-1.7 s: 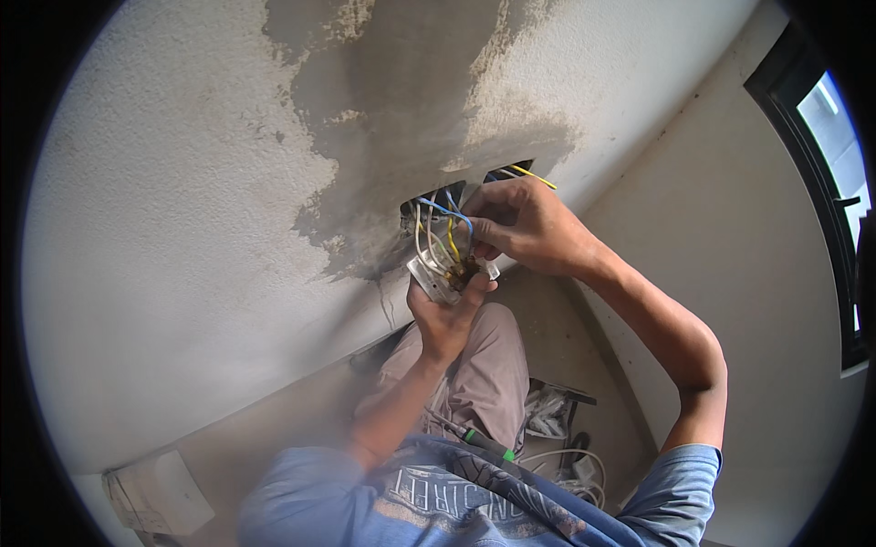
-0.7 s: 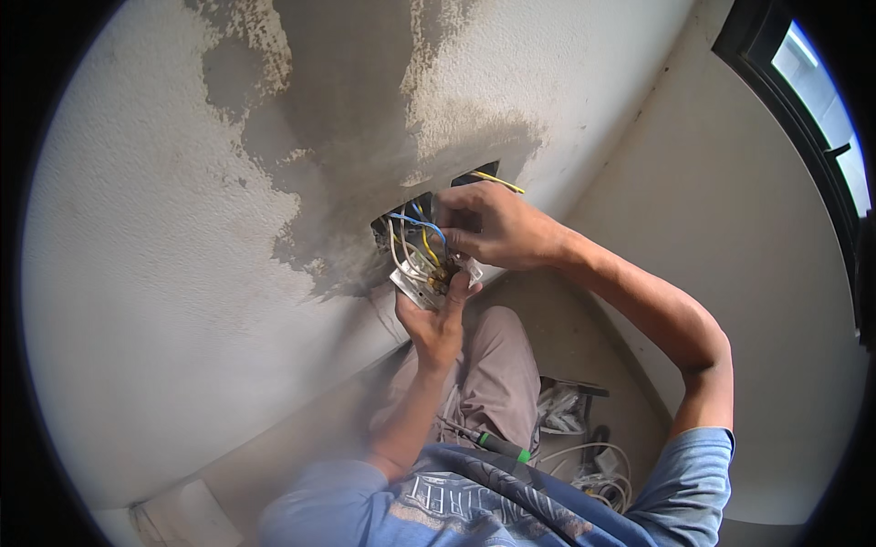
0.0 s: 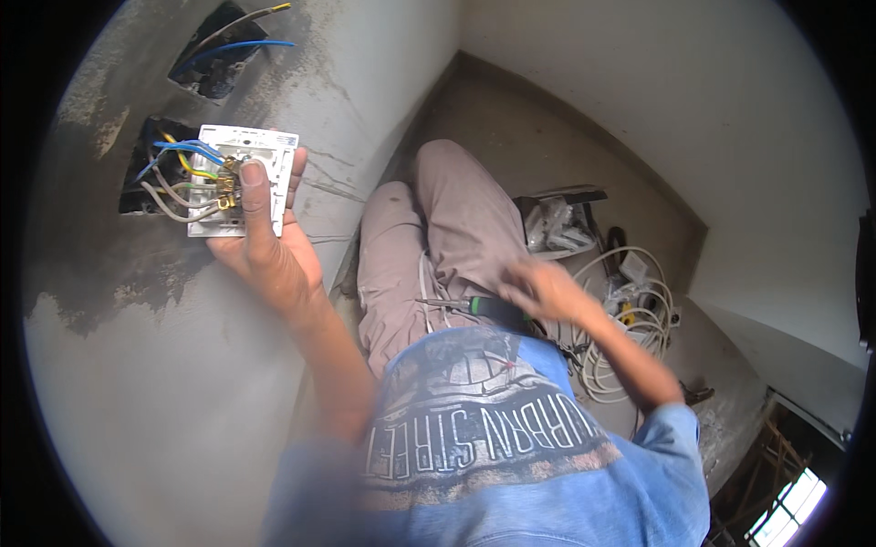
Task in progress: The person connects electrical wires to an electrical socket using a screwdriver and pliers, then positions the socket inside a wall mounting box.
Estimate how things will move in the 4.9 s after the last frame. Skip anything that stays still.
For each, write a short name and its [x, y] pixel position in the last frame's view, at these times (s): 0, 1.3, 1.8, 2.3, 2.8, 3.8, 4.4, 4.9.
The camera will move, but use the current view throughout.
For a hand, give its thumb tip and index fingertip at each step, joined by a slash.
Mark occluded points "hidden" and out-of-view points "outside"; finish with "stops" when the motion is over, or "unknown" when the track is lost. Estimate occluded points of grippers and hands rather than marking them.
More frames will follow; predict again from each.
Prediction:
white electrical socket: [241, 182] [258, 174] [267, 174] [269, 170] [274, 163] [266, 169] [266, 169] [272, 160]
green and black screwdriver: [490, 308] [429, 169] [370, 153] [295, 156] [292, 103] [328, 110] [357, 104] [361, 107]
left hand: [256, 164]/[231, 141] [193, 166]/[230, 115] [219, 150]/[240, 115] [224, 145]/[245, 114] [226, 139]/[244, 110] [236, 134]/[240, 110] [236, 135]/[232, 115] [236, 133]/[233, 113]
right hand: [502, 292]/[507, 277] [529, 210]/[568, 239] [492, 289]/[486, 76] unknown

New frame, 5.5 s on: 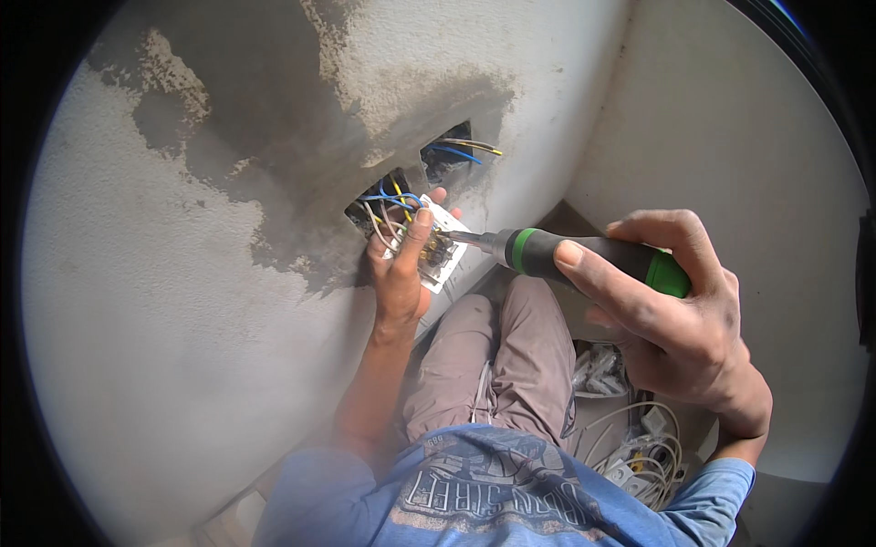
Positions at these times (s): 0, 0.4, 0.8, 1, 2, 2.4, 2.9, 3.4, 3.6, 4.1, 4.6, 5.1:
white electrical socket: [438, 248] [435, 246] [436, 247] [433, 248] [436, 248] [441, 246] [437, 248] [428, 246] [422, 248] [406, 246] [411, 243] [414, 247]
green and black screwdriver: [547, 254] [551, 255] [560, 245] [543, 237] [549, 251] [548, 231] [538, 243] [628, 337] [594, 429] [568, 457] hidden hidden
left hand: [423, 215]/[423, 199] [422, 215]/[422, 200] [423, 216]/[422, 201] [421, 214]/[420, 200] [423, 214]/[426, 197] [428, 211]/[429, 197] [427, 213]/[427, 200] [388, 246]/[410, 212] [369, 281]/[397, 284] [360, 243]/[391, 225] [355, 243]/[393, 221] [404, 245]/[432, 216]
right hand: [580, 324]/[568, 230] [594, 317]/[567, 232] [610, 290]/[583, 211] [616, 272]/[558, 225] [590, 283]/[543, 227] [585, 259]/[530, 231] [576, 267]/[523, 210] [641, 374]/[648, 339] [588, 441]/[604, 426] [564, 466]/[575, 456] [513, 315]/[526, 279] [418, 280]/[435, 205]

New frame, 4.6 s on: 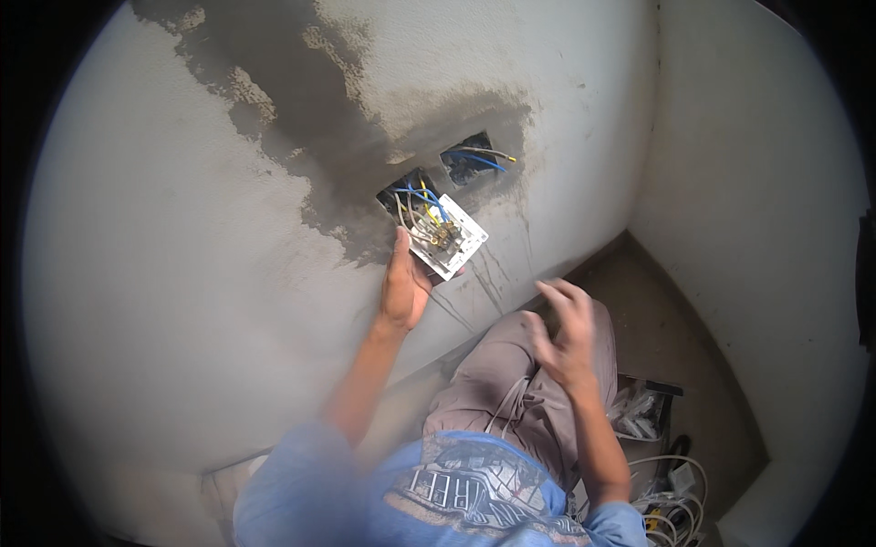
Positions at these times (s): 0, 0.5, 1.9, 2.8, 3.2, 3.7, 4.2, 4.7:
white electrical socket: [448, 238] [451, 243] [466, 242] [459, 236] [446, 245] [448, 238] [452, 224] [480, 235]
left hand: [396, 229]/[437, 219] [447, 242]/[477, 221] [465, 260]/[496, 248] [421, 235]/[441, 223] [402, 239]/[437, 222] [433, 241]/[460, 214] [456, 233]/[476, 208] [459, 251]/[460, 232]
right hand: [534, 321]/[549, 286] [448, 270]/[463, 204] [444, 241]/[463, 179] [449, 245]/[464, 212] [441, 265]/[464, 195] [450, 251]/[462, 175] [445, 231]/[465, 202] [451, 216]/[467, 202]

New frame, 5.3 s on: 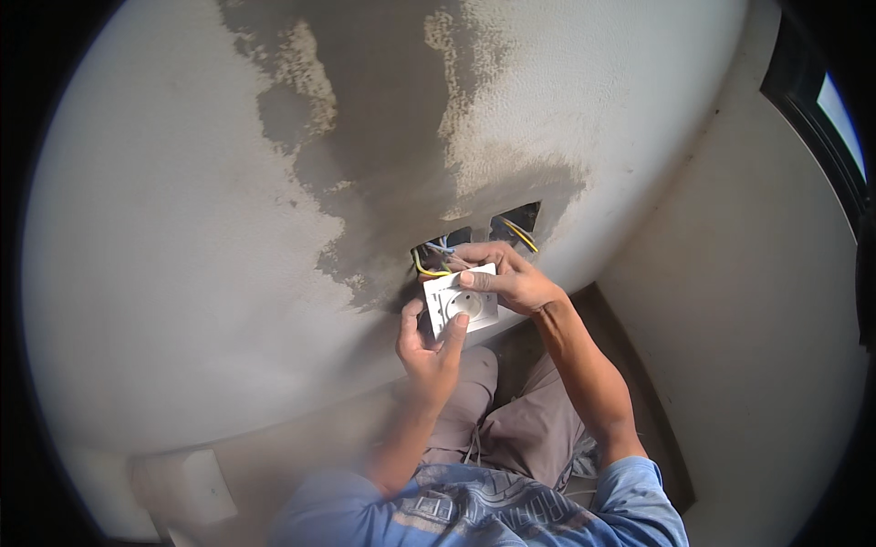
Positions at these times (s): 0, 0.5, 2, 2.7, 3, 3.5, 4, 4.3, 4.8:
white electrical socket: [461, 301] [460, 303] [477, 285] [463, 287] [461, 283] [457, 284] [458, 284] [456, 280] [462, 289]
left hand: [463, 316]/[435, 297] [447, 306]/[444, 298] [438, 264]/[447, 275] [429, 253]/[445, 252] [408, 281]/[427, 269] [427, 301]/[422, 284] [431, 302]/[426, 287] [402, 306]/[411, 297] [469, 400]/[474, 396]
right hand: [462, 284]/[446, 280] [478, 314]/[467, 283] [484, 276]/[474, 261] [446, 243]/[452, 239] [486, 218]/[481, 230] [481, 275]/[471, 264] [476, 264]/[466, 261] [528, 270]/[522, 255] unknown

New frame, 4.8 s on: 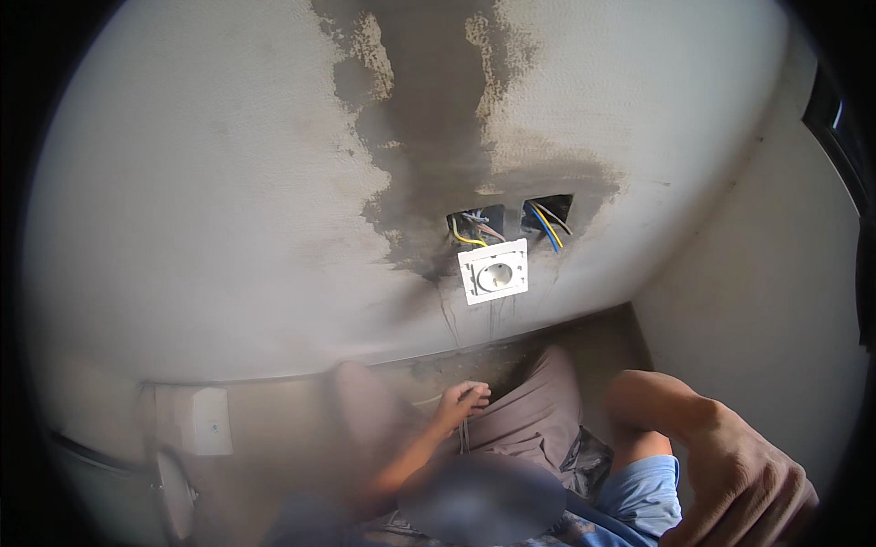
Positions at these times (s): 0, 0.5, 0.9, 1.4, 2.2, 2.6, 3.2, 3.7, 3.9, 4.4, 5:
white electrical socket: [493, 272] [493, 272] [486, 266] [490, 264] [490, 254] [509, 250] [520, 245] [510, 245] [509, 245] [510, 256] [505, 262]
bundle of three blue, brown and yellow wires: [549, 224] [549, 224] [532, 205] [542, 209] [545, 203] [556, 210] [564, 216] [558, 233] stops
left hand: [480, 389]/[486, 387] [465, 362]/[474, 361] [445, 268]/[459, 267] [494, 257]/[497, 262] [493, 252]/[486, 256] [506, 247]/[498, 247] [514, 245]/[504, 247] [516, 249]/[506, 235] [513, 250]/[507, 235] [513, 260]/[505, 243] [498, 268]/[487, 244]

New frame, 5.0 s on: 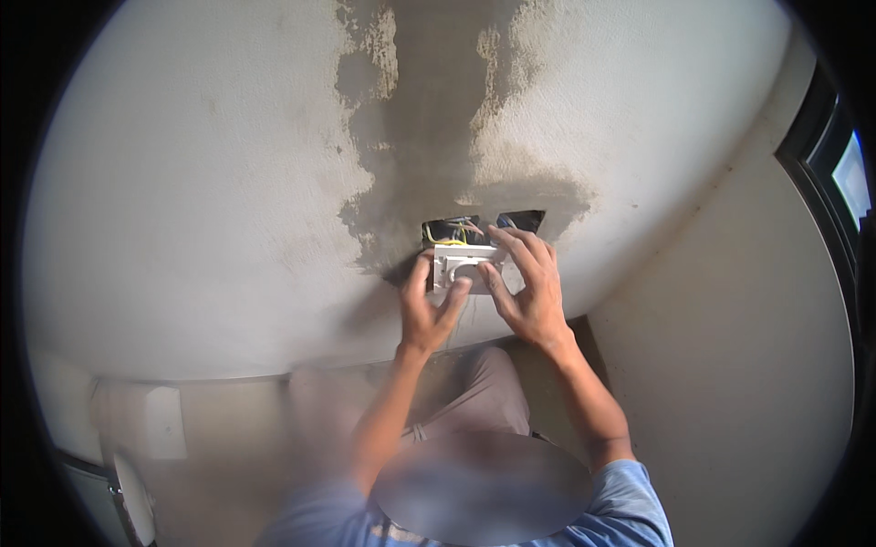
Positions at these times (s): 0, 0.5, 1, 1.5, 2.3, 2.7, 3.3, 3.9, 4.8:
white electrical socket: [467, 269] [447, 266] [437, 296] [432, 269] [461, 265] [463, 256] [457, 254] [441, 255] [440, 268]
left hand: [463, 274]/[451, 251] [410, 243]/[408, 229] [374, 291]/[386, 248] [385, 253]/[373, 212] [420, 240]/[413, 196] [468, 266]/[473, 250] [464, 265]/[458, 242] [442, 264]/[445, 249] [411, 264]/[431, 255]
right hand: [483, 270]/[495, 226] [472, 279]/[474, 233] [469, 335]/[496, 293] [457, 303]/[466, 277] [524, 275]/[524, 246] [470, 222]/[489, 112] [463, 205]/[504, 110] [472, 186]/[517, 107] [483, 214]/[539, 134]

